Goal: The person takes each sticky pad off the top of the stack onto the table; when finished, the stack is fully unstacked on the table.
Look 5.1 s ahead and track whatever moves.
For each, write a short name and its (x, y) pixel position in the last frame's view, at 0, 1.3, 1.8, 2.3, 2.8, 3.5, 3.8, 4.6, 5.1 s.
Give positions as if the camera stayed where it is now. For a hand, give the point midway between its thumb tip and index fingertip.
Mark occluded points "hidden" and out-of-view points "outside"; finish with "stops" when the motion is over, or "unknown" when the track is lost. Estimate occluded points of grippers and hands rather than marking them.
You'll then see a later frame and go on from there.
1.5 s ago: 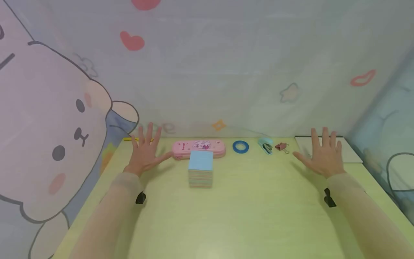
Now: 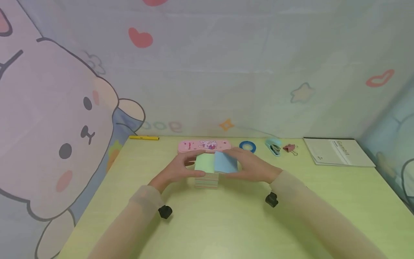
blue sticky pad: (226, 163) (230, 179) (230, 179) (230, 184) stops
green sticky pad: (205, 163) (205, 163) (205, 163) (205, 163) (222, 165) (255, 179) (253, 180) (254, 189) (254, 189)
right hand: (220, 161) (225, 176) (225, 176) (209, 163) (217, 162) (247, 175) (246, 176) (210, 165) (205, 163)

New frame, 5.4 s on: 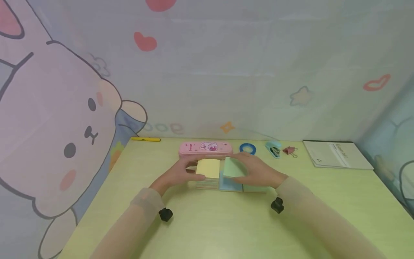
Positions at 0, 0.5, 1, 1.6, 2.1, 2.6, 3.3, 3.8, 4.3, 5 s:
green sticky pad: (235, 168) (276, 178) (278, 181) stops
yellow sticky pad: (208, 168) (208, 168) (208, 168) (208, 168) (208, 168) (208, 168) (219, 169) (277, 173) (302, 182) (302, 183)
right hand: (228, 165) (268, 175) (269, 178) (269, 178) (268, 177) (228, 164) (213, 166) (270, 170) (294, 179) (295, 180)

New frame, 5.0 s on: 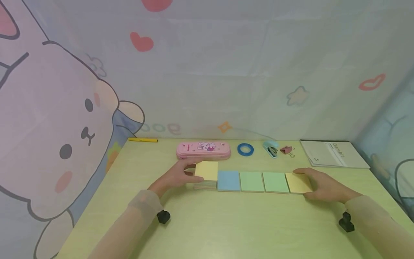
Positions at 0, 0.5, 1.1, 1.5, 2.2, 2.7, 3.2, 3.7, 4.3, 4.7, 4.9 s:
yellow sticky pad: (206, 170) (206, 170) (206, 170) (206, 170) (212, 171) (237, 176) (229, 207) (229, 212) (207, 208) (204, 205) (204, 206)
right hand: (292, 180) (290, 179) (250, 169) (211, 167) (208, 167) (235, 174) (227, 200) (233, 207) (214, 203) stops

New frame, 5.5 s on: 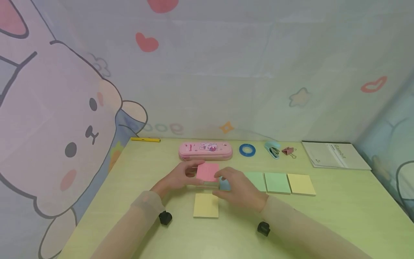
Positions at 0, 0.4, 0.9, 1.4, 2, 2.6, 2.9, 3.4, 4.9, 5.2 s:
pink sticky pad: (208, 171) (207, 172) (214, 173) (243, 186) (240, 208) (236, 208) (233, 207) stops
right hand: (212, 181) (204, 169) (214, 170) (241, 183) (238, 205) (236, 204) (234, 203) (234, 203) (203, 172) (208, 173)

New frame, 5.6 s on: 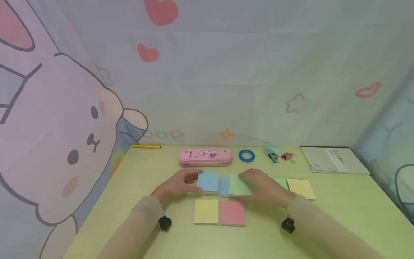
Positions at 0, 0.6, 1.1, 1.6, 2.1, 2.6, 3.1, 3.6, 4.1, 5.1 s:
green sticky pad: (241, 185) (261, 211) (259, 212) stops
blue sticky pad: (208, 181) (208, 181) (208, 181) (208, 181) (208, 181) (208, 181) (208, 180) (211, 181) (256, 191) (288, 213)
right hand: (236, 183) (255, 207) (253, 207) (252, 207) (252, 207) (234, 189) (209, 179) (211, 178) (252, 189) (282, 209)

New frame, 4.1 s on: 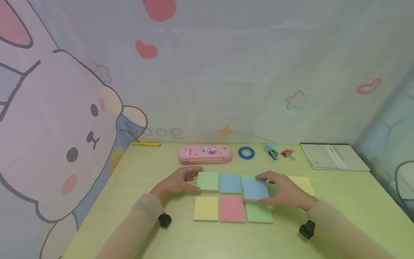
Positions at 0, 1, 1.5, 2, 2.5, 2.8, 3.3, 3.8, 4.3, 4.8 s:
blue sticky pad: (256, 189) (287, 210) (285, 210) (285, 210) stops
green sticky pad: (208, 181) (208, 181) (208, 181) (208, 181) (208, 181) (208, 181) (208, 181) (208, 181) (208, 180) (230, 177)
right hand: (252, 186) (281, 206) (279, 206) (279, 206) (279, 206) (277, 201) (235, 178) (209, 176) (208, 178) (229, 175)

